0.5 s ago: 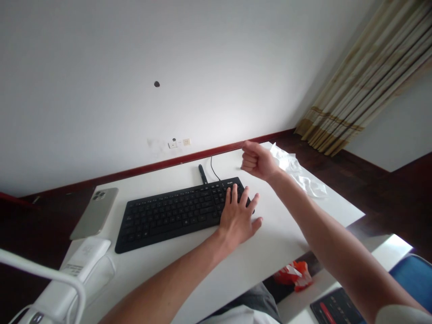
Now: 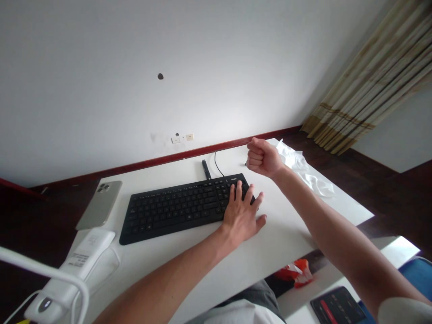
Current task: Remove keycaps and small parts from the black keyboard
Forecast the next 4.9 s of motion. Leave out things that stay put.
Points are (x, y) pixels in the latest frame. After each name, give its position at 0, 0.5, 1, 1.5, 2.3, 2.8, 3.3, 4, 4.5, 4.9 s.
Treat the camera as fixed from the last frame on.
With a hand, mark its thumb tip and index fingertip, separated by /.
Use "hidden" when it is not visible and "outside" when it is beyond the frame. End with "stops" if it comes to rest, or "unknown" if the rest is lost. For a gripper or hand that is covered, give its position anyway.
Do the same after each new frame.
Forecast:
small black keycap: (246, 165) (246, 165) (246, 165) (247, 164) (247, 164) (248, 165) (241, 166) (243, 164) (240, 167) (240, 172)
left hand: (267, 216)/(263, 192) (267, 216)/(270, 197) (266, 215)/(267, 193) (266, 216)/(266, 202) (261, 210)/(255, 188) (258, 201)/(252, 182) stops
right hand: (247, 144)/(257, 156) (244, 149)/(260, 157) (251, 157)/(249, 156) (237, 183)/(240, 179) (249, 166)/(245, 162) (250, 166)/(244, 164) (245, 169)/(238, 164) (245, 164)/(242, 166) (245, 170)/(239, 167) (242, 175)/(239, 173)

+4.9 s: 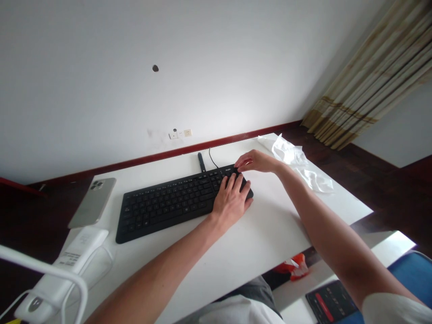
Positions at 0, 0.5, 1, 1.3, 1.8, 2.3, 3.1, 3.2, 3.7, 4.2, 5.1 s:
left hand: (251, 198)/(250, 181) (249, 198)/(255, 192) (249, 197)/(255, 191) (251, 198)/(256, 183) (252, 198)/(257, 181) (252, 199)/(257, 182) (252, 199)/(255, 181) (252, 198)/(252, 179) (254, 204)/(254, 182) (256, 203)/(252, 179) (182, 205)/(177, 178)
right hand: (238, 171)/(236, 169) (238, 173)/(236, 172) (238, 175)/(235, 170) (237, 158)/(237, 158) (234, 149)/(234, 155) (240, 141)/(253, 152) (238, 148)/(246, 155) (245, 147)/(247, 148) (242, 154)/(240, 154) (247, 155)/(244, 151) (249, 160)/(248, 160)

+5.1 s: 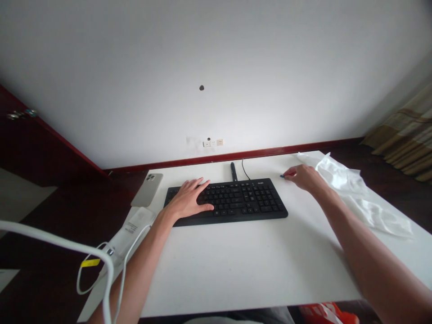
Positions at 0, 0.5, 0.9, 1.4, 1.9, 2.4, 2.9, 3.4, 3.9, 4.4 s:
black keyboard: (225, 201) (223, 200) (235, 205) stops
small blue cleaning brush: (285, 176) (279, 175) (279, 175) (277, 163) (280, 168) (282, 167) (279, 168) (278, 168) (272, 171) (257, 172)
left hand: (214, 207)/(211, 182) (216, 232)/(221, 188) (225, 233)/(229, 189) (219, 200)/(219, 183) (201, 185)/(202, 184) (202, 185)/(203, 186) (201, 185)/(204, 187) (201, 185)/(203, 188) (198, 186)/(200, 188) (196, 186)/(200, 186)
right hand: (286, 176)/(284, 177) (283, 177)/(280, 177) (280, 177)/(280, 177) (276, 165)/(277, 165) (286, 156)/(290, 165) (287, 157)/(290, 161) (286, 160)/(290, 164) (286, 159)/(291, 163) (280, 162)/(283, 167) (268, 167)/(270, 169)

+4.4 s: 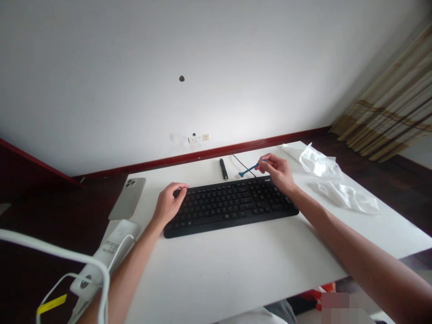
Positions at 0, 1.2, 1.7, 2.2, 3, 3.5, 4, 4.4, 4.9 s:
small blue cleaning brush: (250, 169) (245, 178) stops
right hand: (259, 162)/(261, 164) (253, 174)/(258, 175) stops

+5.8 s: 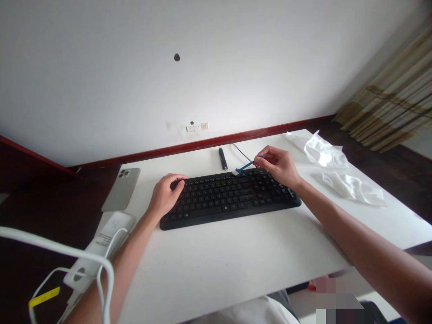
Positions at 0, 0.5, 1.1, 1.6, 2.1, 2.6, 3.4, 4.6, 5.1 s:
small blue cleaning brush: (246, 166) (237, 145) (236, 168) stops
right hand: (255, 160)/(259, 161) (240, 138)/(238, 138) (239, 161)/(238, 163) stops

